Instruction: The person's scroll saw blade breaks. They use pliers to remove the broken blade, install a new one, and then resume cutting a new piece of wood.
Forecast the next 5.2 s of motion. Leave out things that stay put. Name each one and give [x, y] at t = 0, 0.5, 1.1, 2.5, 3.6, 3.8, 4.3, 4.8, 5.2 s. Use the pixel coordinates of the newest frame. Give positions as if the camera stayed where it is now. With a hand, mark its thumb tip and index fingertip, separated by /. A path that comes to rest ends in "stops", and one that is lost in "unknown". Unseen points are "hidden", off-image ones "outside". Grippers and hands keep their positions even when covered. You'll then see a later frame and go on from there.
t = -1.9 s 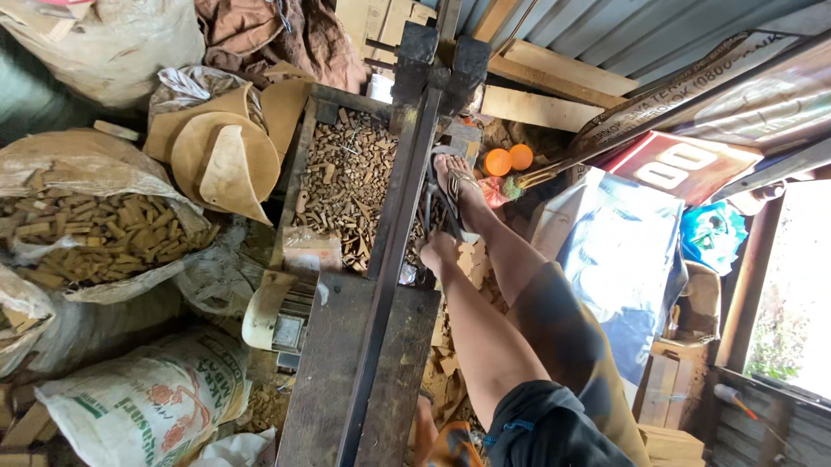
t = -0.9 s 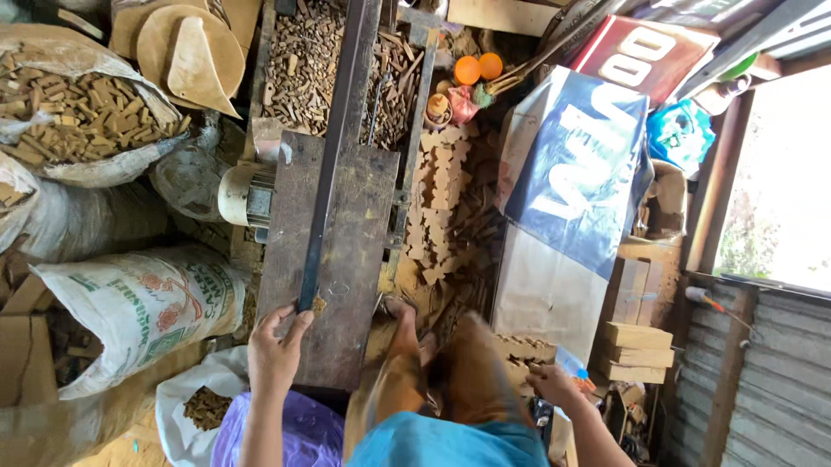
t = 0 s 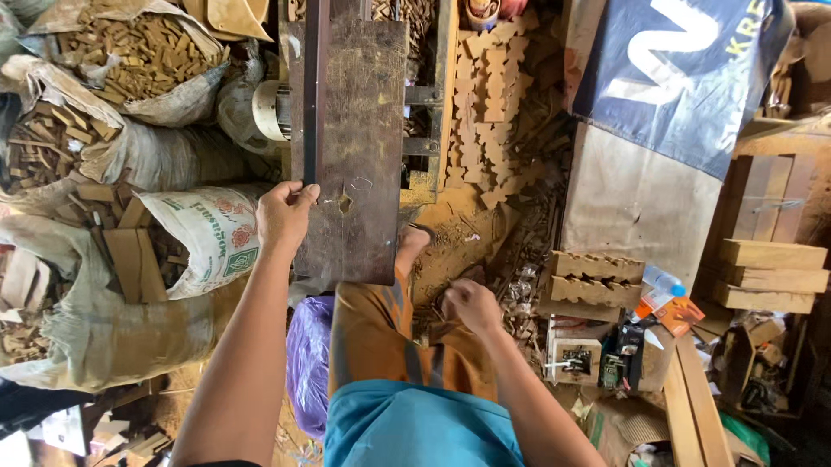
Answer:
left hand: [317, 186]/[306, 188] [317, 187]/[305, 191] [317, 197]/[310, 192] [312, 257]/[317, 258] [298, 193]/[303, 196] [302, 198]/[305, 201] [302, 207]/[308, 206] [314, 216]/[312, 213] [316, 212]/[309, 217]
right hand: [450, 289]/[451, 286] [377, 211]/[380, 194] [354, 191]/[355, 187] [326, 268]/[332, 273] [326, 204]/[325, 203] [322, 208]/[321, 208] [314, 212]/[311, 214] [307, 226]/[318, 225] [302, 216]/[321, 216]

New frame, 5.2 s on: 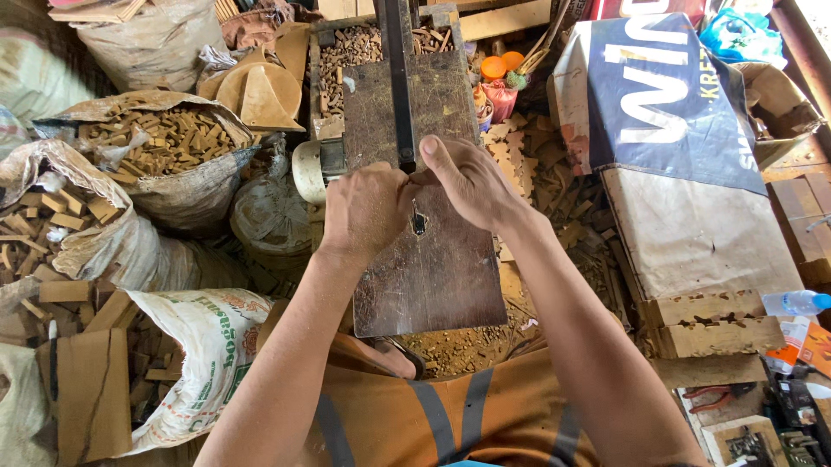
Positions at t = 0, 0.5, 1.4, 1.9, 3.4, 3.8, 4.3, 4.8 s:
thin scroll saw blade: [414, 208] [415, 206] [404, 182] [404, 184] hidden [410, 205] [404, 183] hidden
left hand: [417, 182]/[403, 200] [406, 186]/[411, 193] [395, 185]/[397, 186] [399, 185]/[401, 182] [397, 200]/[397, 204] [394, 194]/[398, 200] [400, 174]/[397, 191] [396, 183]/[410, 201]
right hand: [428, 137]/[428, 181] [440, 137]/[429, 182] [398, 189]/[399, 192] [400, 188]/[403, 191] [391, 188]/[399, 188] [400, 160]/[393, 175] [400, 193]/[400, 193] [410, 188]/[413, 193]

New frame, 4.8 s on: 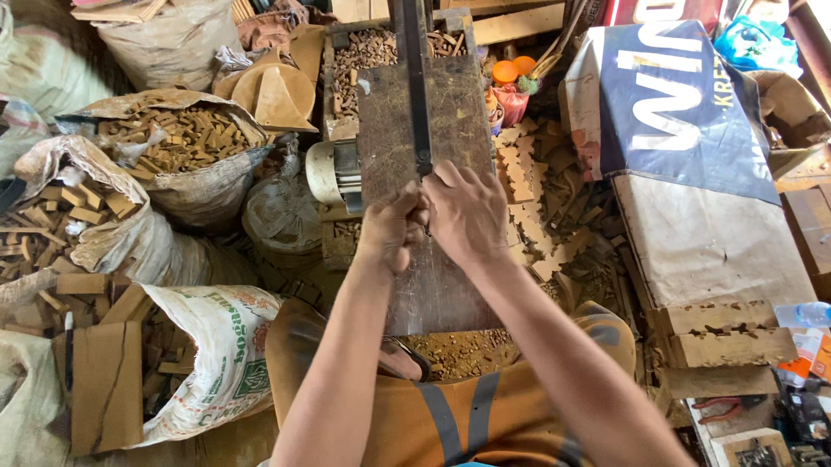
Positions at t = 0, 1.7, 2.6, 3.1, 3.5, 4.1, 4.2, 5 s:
wooden board with traced pattern: [721, 383] [721, 383] [709, 409] [586, 306] [452, 277] [447, 275] stops
left hand: [413, 184]/[426, 202] [346, 196]/[341, 191] [394, 219]/[382, 206] [341, 310]/[340, 306] [367, 304]/[368, 300] [385, 301]/[383, 310] [381, 304]/[382, 307] [341, 291]/[341, 290]
right hand: [427, 189]/[429, 194] [634, 384]/[630, 381] [675, 420]/[673, 427] [674, 341]/[656, 330] [481, 256]/[504, 221] [419, 311]/[430, 246] [419, 311]/[429, 246] [421, 303]/[439, 244]

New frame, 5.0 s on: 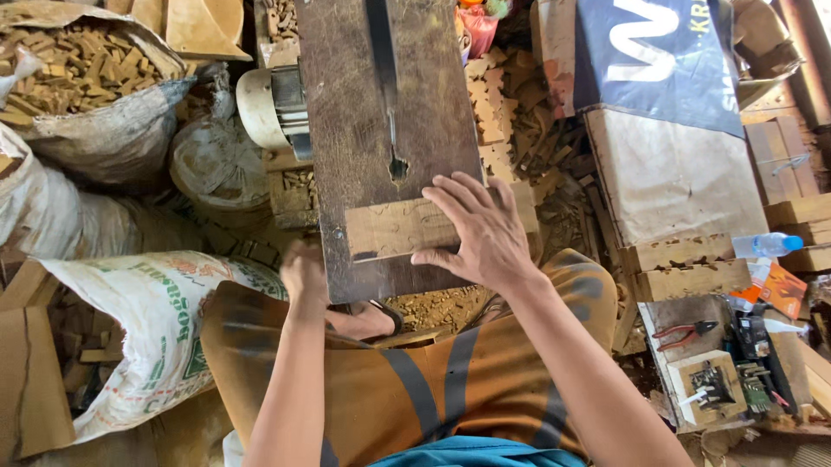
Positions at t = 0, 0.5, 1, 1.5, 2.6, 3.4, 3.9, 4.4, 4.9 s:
wooden board with traced pattern: [439, 222] [436, 198] [442, 180] [442, 173] [445, 158] [433, 127] [419, 116] [414, 109] [411, 106]
left hand: [309, 252]/[309, 251] [394, 240]/[366, 182] [396, 223]/[368, 170] [393, 217]/[368, 166] [409, 214]/[375, 174] [424, 217]/[391, 184] [408, 209]/[400, 190] [363, 161]/[381, 132] [353, 164]/[391, 142]
right hand: [410, 263]/[426, 193] [419, 241]/[433, 165] [424, 223]/[433, 152] [423, 215]/[430, 144] [423, 203]/[423, 123] [401, 217]/[416, 131] [413, 210]/[402, 119] [414, 209]/[399, 116] [415, 205]/[395, 112]

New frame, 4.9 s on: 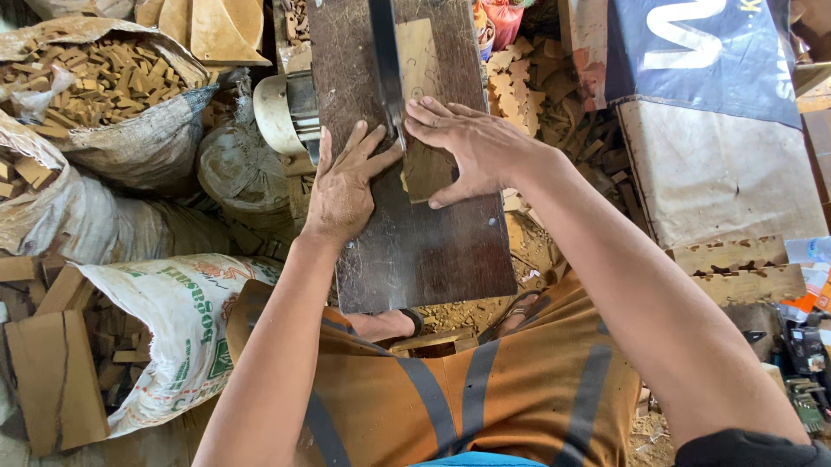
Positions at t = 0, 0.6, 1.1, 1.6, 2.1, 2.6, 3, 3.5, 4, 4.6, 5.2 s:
wooden board with traced pattern: [423, 110] [422, 109] [419, 104] [406, 104] [382, 105] [360, 121] [353, 131] [354, 111] [544, 219] [413, 252] [386, 240]
left hand: [366, 170]/[404, 147] [367, 171]/[404, 139] [368, 165]/[405, 135] [383, 160]/[401, 138] [398, 161]/[398, 144] [395, 165]/[396, 162] [389, 163]/[395, 163] [360, 145]/[367, 137] [337, 174]/[336, 149] [376, 146]/[381, 150] outside
right hand: [427, 213]/[407, 117] [402, 211]/[442, 149] [406, 194]/[441, 141] [408, 194]/[434, 135] [417, 191]/[421, 126] [421, 183]/[407, 122] [424, 182]/[404, 127] [433, 146]/[419, 102] [620, 296]/[619, 224] [499, 301]/[481, 256] unknown

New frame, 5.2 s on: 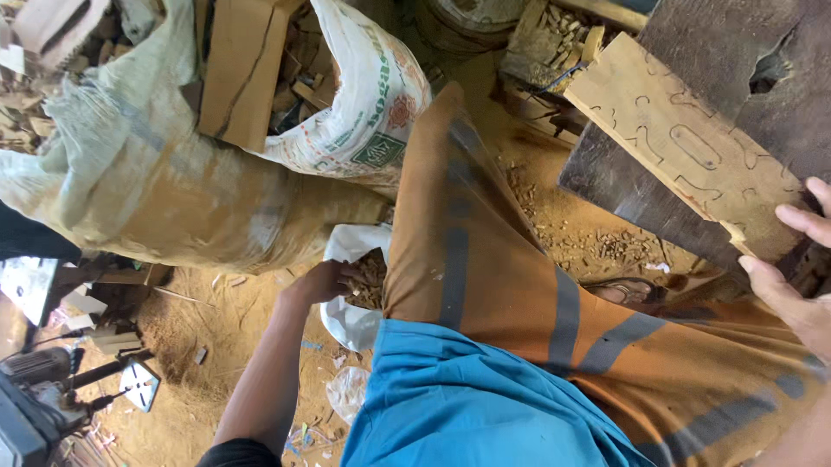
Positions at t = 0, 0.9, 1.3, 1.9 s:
wooden board with traced pattern: [703, 130] [668, 77] [681, 67] [684, 62]
left hand: [347, 280]/[361, 276] [578, 95]/outside [589, 89]/outside [594, 85]/outside

